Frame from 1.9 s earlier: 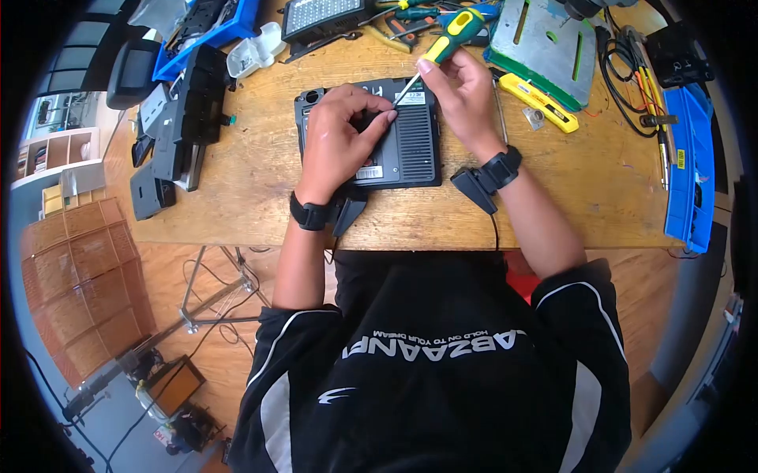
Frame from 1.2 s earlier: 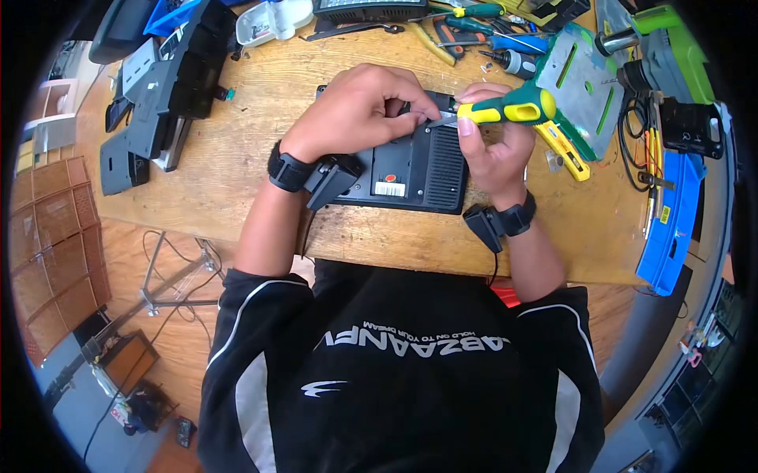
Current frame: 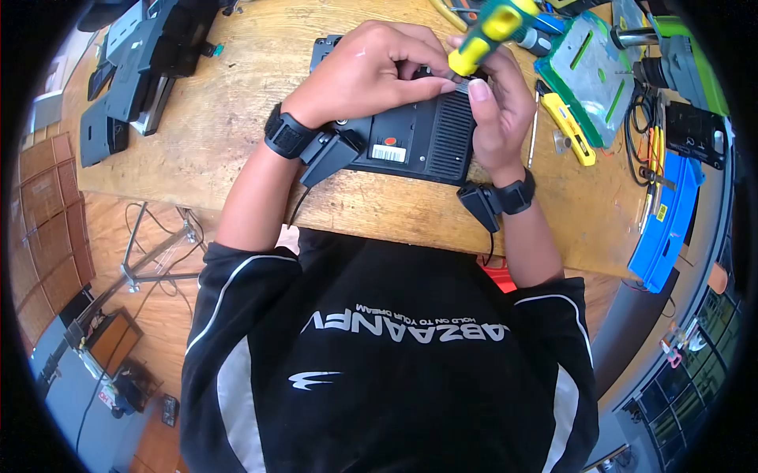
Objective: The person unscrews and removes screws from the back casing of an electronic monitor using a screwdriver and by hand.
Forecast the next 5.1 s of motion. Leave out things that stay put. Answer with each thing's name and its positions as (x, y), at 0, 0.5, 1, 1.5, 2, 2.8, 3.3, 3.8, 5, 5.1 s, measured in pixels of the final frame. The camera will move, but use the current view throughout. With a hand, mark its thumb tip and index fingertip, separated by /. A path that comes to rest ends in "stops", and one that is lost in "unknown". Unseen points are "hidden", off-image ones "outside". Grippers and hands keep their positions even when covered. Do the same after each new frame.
green and yellow screwdriver: (483, 40) (483, 53) (489, 61) (486, 58) (483, 50) (473, 60) (479, 67) (476, 60) stops
right hand: (459, 83)/(462, 56) (455, 87)/(461, 56) (443, 89)/(457, 59) (456, 90)/(459, 62) (454, 88)/(462, 58) (452, 94)/(458, 62) stops

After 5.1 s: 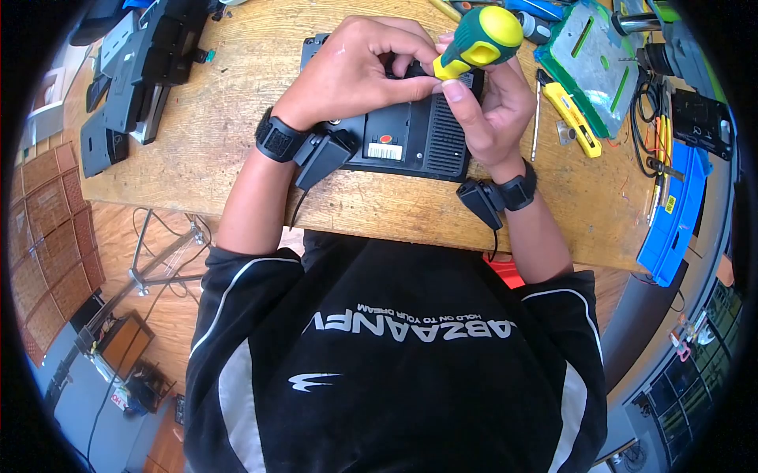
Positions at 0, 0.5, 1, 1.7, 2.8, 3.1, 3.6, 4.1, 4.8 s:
green and yellow screwdriver: (471, 48) (471, 47) (468, 52) (469, 41) (461, 39) (448, 58) (447, 58) (436, 64) (435, 60)
left hand: (431, 89)/(434, 70) (432, 87)/(436, 67) (431, 87)/(435, 69) (434, 87)/(435, 70) (427, 75)/(432, 61) (419, 75)/(411, 67) (419, 68)/(422, 51) (410, 62)/(416, 48) (407, 61)/(417, 45)
right hand: (442, 86)/(445, 51) (443, 84)/(447, 51) (436, 86)/(450, 48) (440, 83)/(447, 50) (443, 82)/(450, 46) (440, 82)/(449, 49) (446, 78)/(456, 41) (451, 80)/(459, 42) (445, 79)/(450, 41)

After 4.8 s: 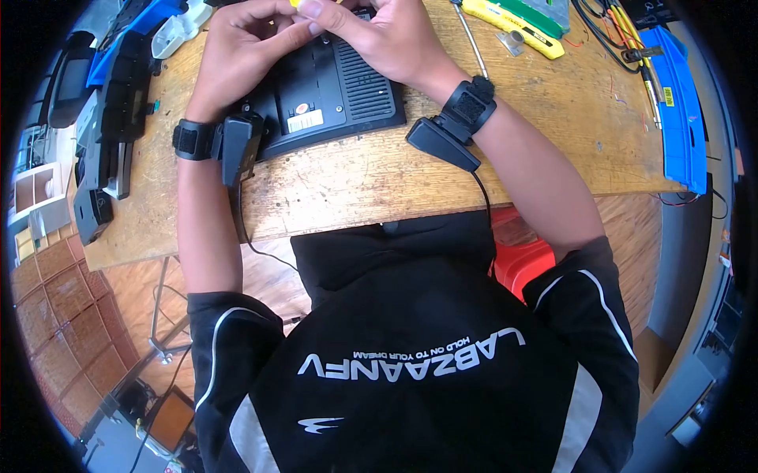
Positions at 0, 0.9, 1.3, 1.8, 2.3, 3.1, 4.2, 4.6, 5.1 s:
green and yellow screwdriver: (296, 4) (297, 1) outside outside outside (304, 0) (322, 11) (335, 8) outside
left hand: (298, 32)/(303, 15) (305, 31)/(305, 19) (306, 29)/(308, 18) (306, 30)/(305, 21) (307, 31)/(306, 21) (313, 26)/(320, 18) outside outside (288, 5)/outside
right hand: (309, 11)/outside (307, 11)/outside (306, 11)/outside (305, 11)/outside (304, 10)/outside (305, 12)/outside outside outside outside

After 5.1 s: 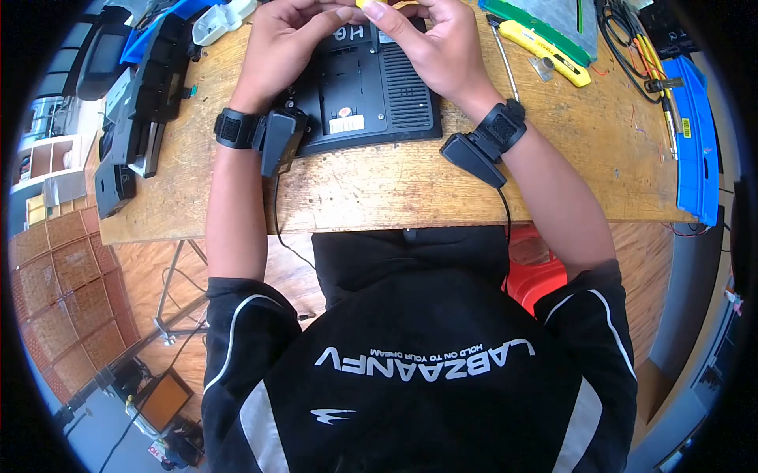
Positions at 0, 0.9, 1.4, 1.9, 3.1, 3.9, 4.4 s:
green and yellow screwdriver: (368, 5) (366, 7) (385, 9) (451, 1) (428, 9) (424, 14) (434, 35)
left hand: (341, 11)/(351, 3) (347, 19)/(355, 11) outside outside (384, 1)/outside (380, 3)/outside (432, 22)/outside
right hand: (368, 8)/outside (358, 16)/outside outside outside (369, 37)/outside (373, 24)/outside (366, 50)/(312, 20)

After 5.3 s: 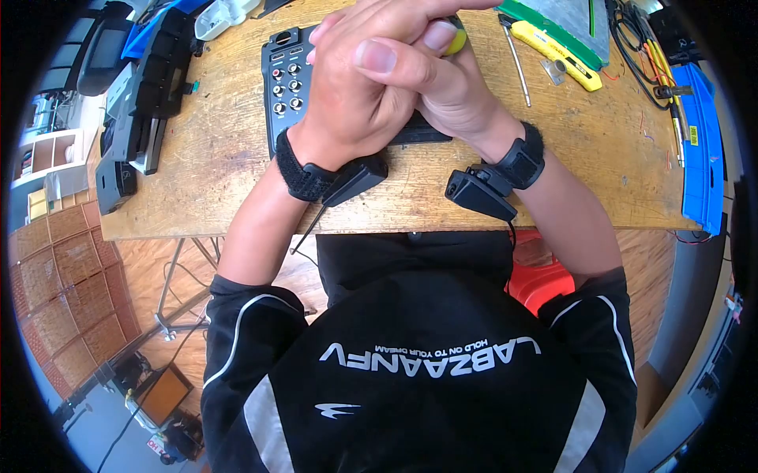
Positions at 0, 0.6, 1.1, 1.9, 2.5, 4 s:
green and yellow screwdriver: (452, 39) (451, 39) (449, 41) (448, 38) (444, 30) (385, 16)
left hand: (452, 20)/outside (439, 20)/outside (437, 25)/outside (433, 21)/outside (428, 8)/outside (386, 28)/(379, 6)
right hand: (381, 62)/(328, 26) (354, 53)/(318, 21) (372, 57)/(333, 17) (364, 40)/outside (356, 24)/outside outside

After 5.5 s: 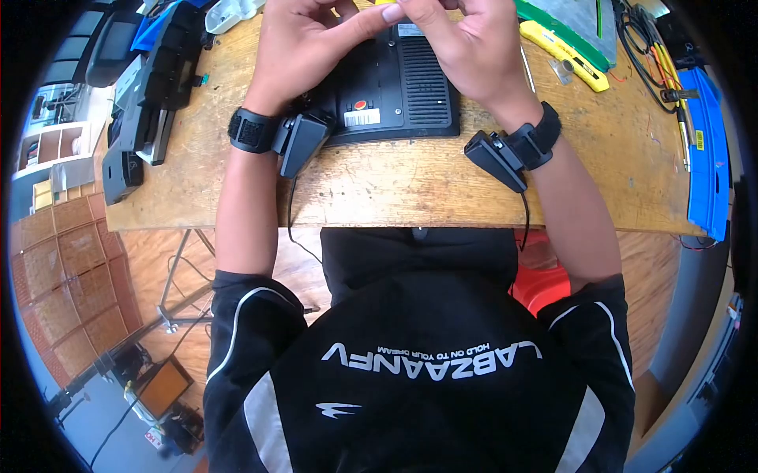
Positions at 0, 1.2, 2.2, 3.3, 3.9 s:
left hand: (381, 13)/outside (378, 10)/outside (386, 24)/(391, 3) (386, 18)/outside (385, 16)/outside

